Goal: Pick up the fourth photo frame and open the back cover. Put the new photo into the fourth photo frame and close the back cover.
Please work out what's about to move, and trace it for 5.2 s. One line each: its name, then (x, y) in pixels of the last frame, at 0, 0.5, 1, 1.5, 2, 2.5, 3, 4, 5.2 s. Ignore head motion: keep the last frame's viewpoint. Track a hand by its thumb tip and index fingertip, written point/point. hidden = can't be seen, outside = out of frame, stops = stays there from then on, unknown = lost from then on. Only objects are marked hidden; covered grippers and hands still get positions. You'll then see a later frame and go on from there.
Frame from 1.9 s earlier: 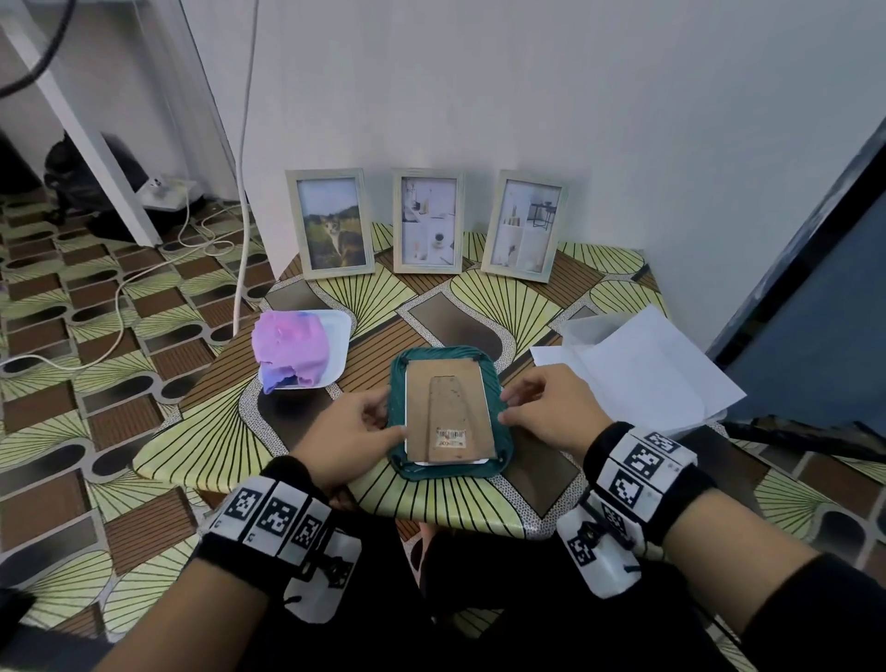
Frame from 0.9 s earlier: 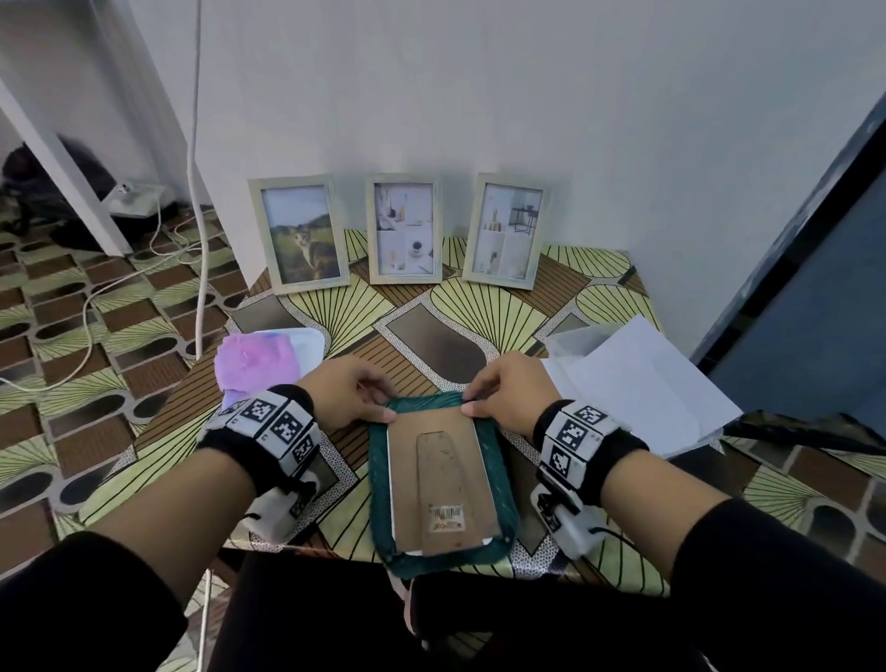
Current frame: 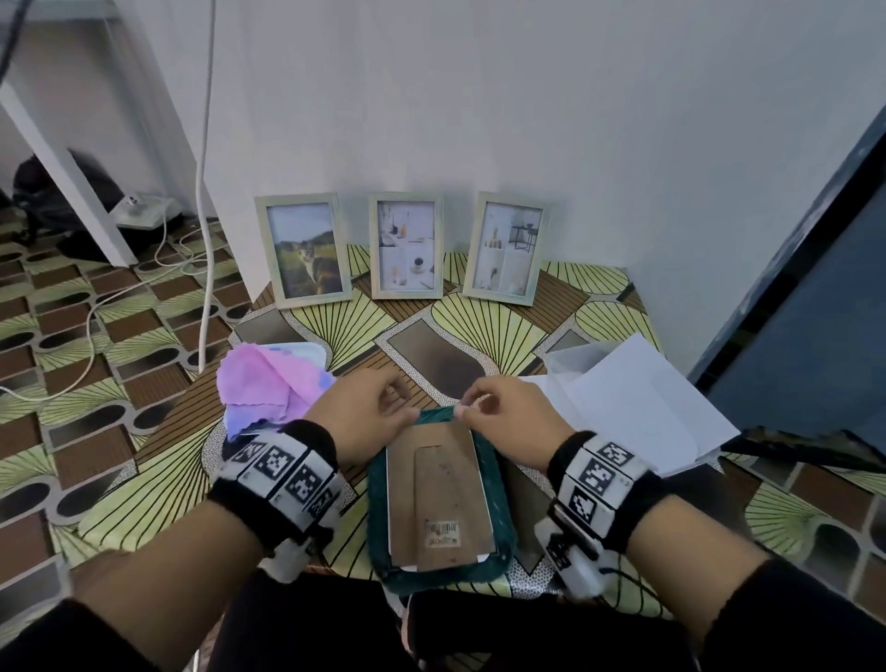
green photo frame: (440, 499) (453, 491) (458, 495) (451, 491) (450, 484) (452, 485) (452, 488) (458, 484) (470, 492)
brown cardboard back cover: (439, 495) (454, 491) (455, 482) (424, 465) (335, 430) (344, 486) (344, 497) hidden (409, 470)
white rounded photo sheet: hidden hidden hidden (451, 479) (451, 479) (451, 479) (451, 479) (454, 485) (420, 448)
left hand: (418, 408)/(408, 401) (472, 480)/(451, 441) (460, 448)/(459, 447) (402, 427)/(434, 394) (326, 387)/(363, 352) (367, 463)/(360, 451) (375, 465)/(370, 428) (425, 469)/(438, 416) (391, 430)/(409, 363)
right hand: (455, 406)/(462, 408) (494, 501)/(478, 453) (501, 507)/(485, 448) (504, 499)/(475, 473) (491, 486)/(478, 462) (481, 501)/(480, 456) (480, 505)/(480, 460) (494, 504)/(488, 446) (503, 456)/(488, 422)

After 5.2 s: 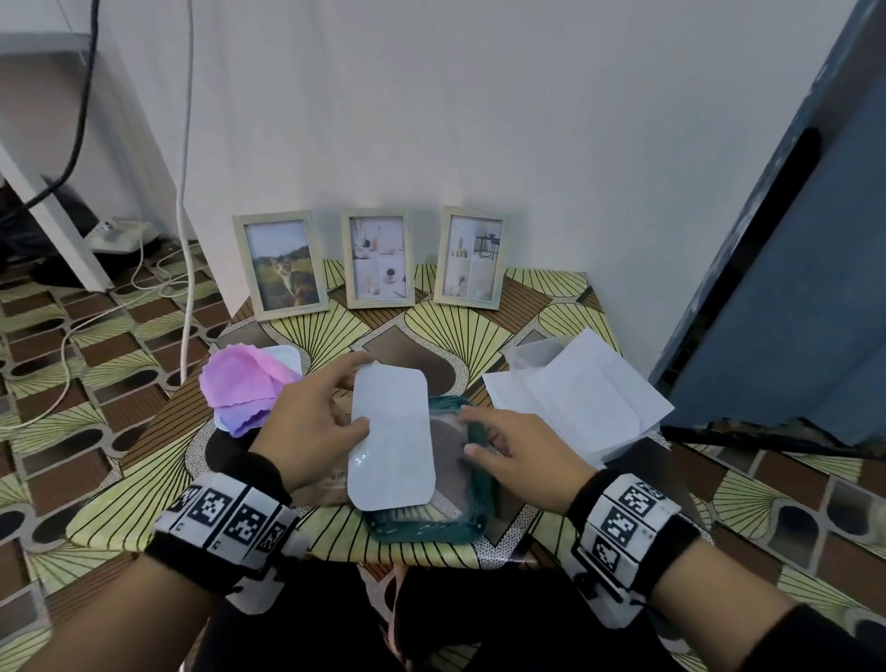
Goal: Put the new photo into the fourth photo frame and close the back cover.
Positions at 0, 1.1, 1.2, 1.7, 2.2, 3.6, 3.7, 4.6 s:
green photo frame: (436, 471) (460, 435) stops
white rounded photo sheet: (390, 435) (517, 425) (525, 424) (546, 432) (567, 435) stops
white rounded photo sheet: (598, 391) (598, 391) (598, 391) (598, 391) (586, 392) (587, 379) (585, 380) (593, 300)
left hand: (364, 421)/(378, 360) (487, 412)/(477, 361) (498, 415)/(484, 368) (522, 413)/(501, 380) (555, 400)/(541, 357) (557, 427)/(517, 357) (560, 427)/(524, 358) (466, 368)/(473, 336)
right hand: (467, 440)/(454, 412) (574, 402)/(569, 414) (568, 410)/(565, 423) (548, 437)/(549, 423) (599, 397)/(630, 346) (632, 354)/(629, 363) (631, 358)/(626, 369) (652, 296)/(648, 304)

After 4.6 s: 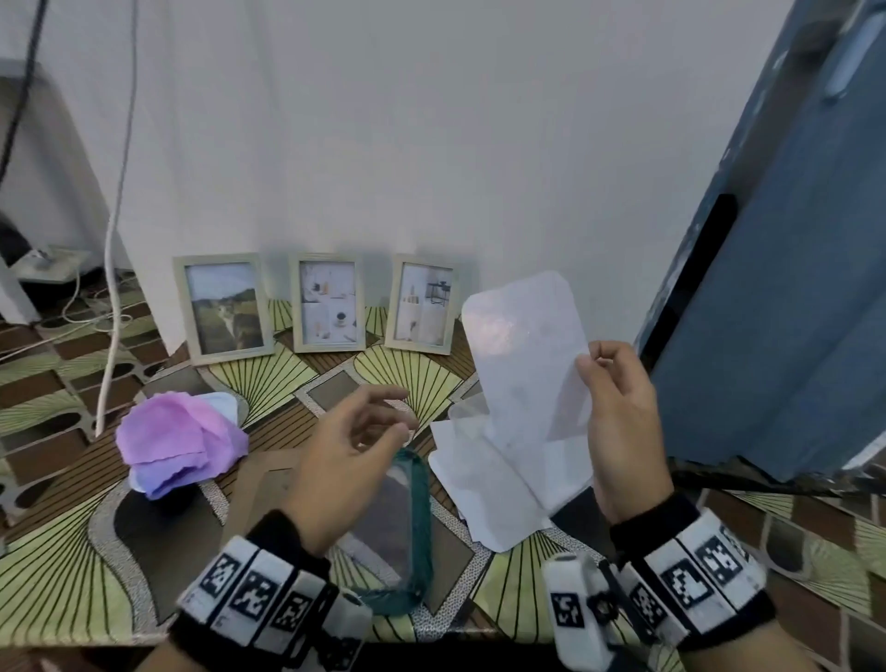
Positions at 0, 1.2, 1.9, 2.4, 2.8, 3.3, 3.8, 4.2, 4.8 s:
green photo frame: (377, 529) (345, 535) (345, 538) (345, 544) (347, 543) (353, 548) stops
brown cardboard back cover: (266, 496) (266, 496) (254, 515) (243, 513) (261, 534) (337, 530) (354, 542) stops
white rounded photo sheet: (527, 358) (360, 523) (360, 529) (360, 531) (361, 530) (385, 556) (407, 543) (407, 543) hidden
left hand: (402, 425)/(409, 393) (310, 567)/(319, 504) (280, 542)/(291, 492) (245, 524)/(277, 495) (284, 518)/(303, 481) (365, 505)/(371, 477) (394, 524)/(382, 499) (391, 506)/(351, 520) (346, 539)/(343, 512)
right hand: (580, 355)/(576, 363) (389, 525)/(379, 484) (369, 546)/(384, 487) (370, 548)/(382, 487) (367, 551)/(387, 489) (389, 528)/(393, 505) (415, 501)/(411, 471) (414, 500)/(410, 474) (414, 521)/(407, 487)

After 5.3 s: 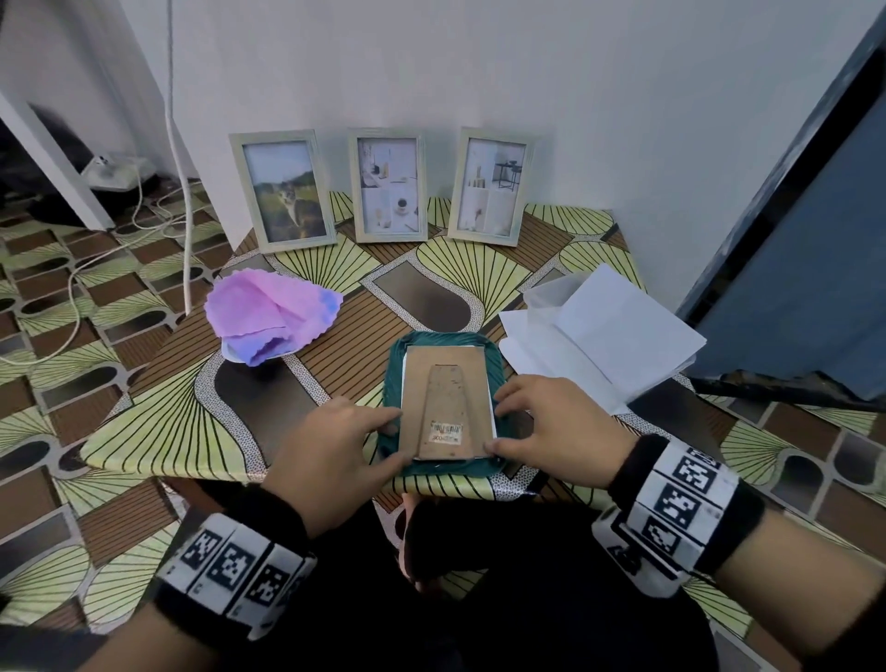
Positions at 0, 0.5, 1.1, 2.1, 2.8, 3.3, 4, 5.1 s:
left hand: (411, 456)/(408, 413) (416, 461)/(417, 428) (389, 435)/(409, 415) (418, 369)/(407, 349) (418, 370)/(402, 350) (419, 362)/(407, 340) (419, 359)/(406, 344) (428, 338)/(415, 331)
right hand: (483, 444)/(492, 420) (483, 457)/(483, 403) (477, 433)/(484, 412) (465, 358)/(481, 345) (463, 363)/(483, 342) (463, 364)/(482, 342) (465, 364)/(477, 341) (467, 356)/(468, 326)

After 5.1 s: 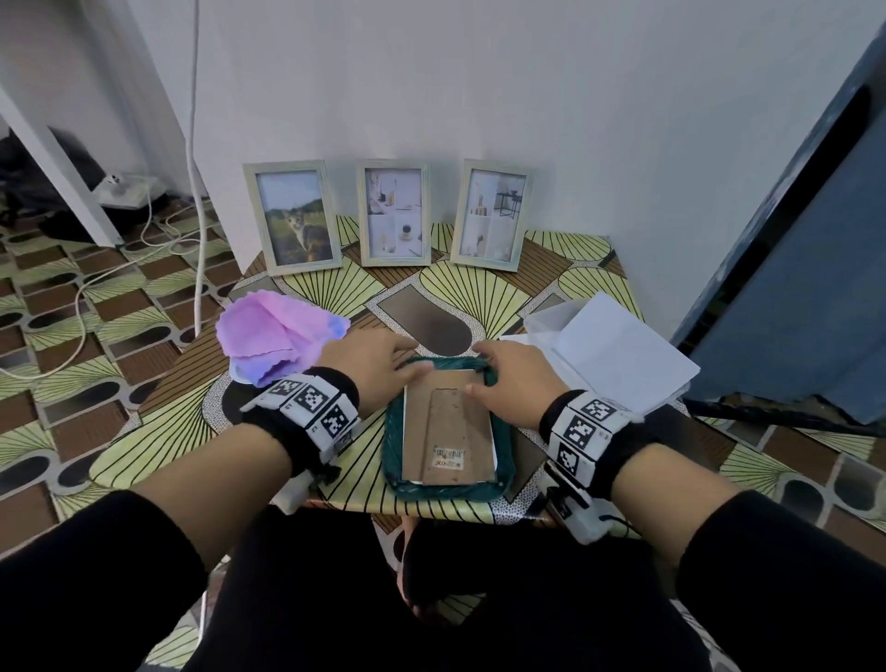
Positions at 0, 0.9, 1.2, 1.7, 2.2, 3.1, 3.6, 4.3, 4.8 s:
left hand: (430, 363)/(418, 355) (405, 479)/(393, 477) (402, 475)/(396, 478) (401, 486)/(394, 475) (417, 483)/(409, 475) (424, 476)/(416, 468) (379, 438)/(393, 429) (418, 454)/(408, 447) (420, 454)/(407, 446)
right hand: (469, 380)/(470, 351) (478, 466)/(504, 466) (475, 467)/(504, 461) (476, 469)/(505, 458) (476, 464)/(508, 469) (485, 463)/(496, 481) (502, 453)/(511, 446) (493, 453)/(505, 450) (491, 453)/(505, 448)

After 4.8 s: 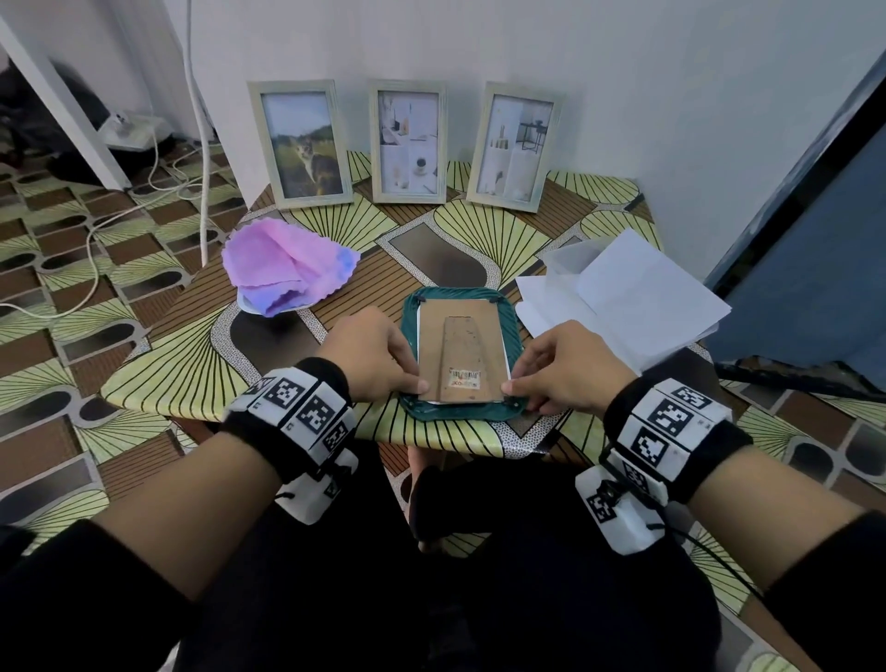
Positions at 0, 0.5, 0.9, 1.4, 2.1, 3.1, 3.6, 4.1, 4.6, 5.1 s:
left hand: (430, 386)/(417, 378) (429, 395)/(419, 382) (414, 389)/(421, 373) (409, 388)/(421, 369) (427, 387)/(419, 368) (419, 394)/(407, 388) (425, 398)/(410, 389) (420, 401)/(419, 398) (423, 401)/(423, 400) (450, 349)/(437, 351)
right hand: (503, 388)/(518, 384) (502, 392)/(516, 388) (501, 395)/(516, 389) (511, 397)/(512, 386) (503, 387)/(513, 390) (504, 387)/(507, 376) (497, 381)/(485, 370) (500, 382)/(482, 382) (497, 381)/(483, 378) (520, 359)/(500, 344)

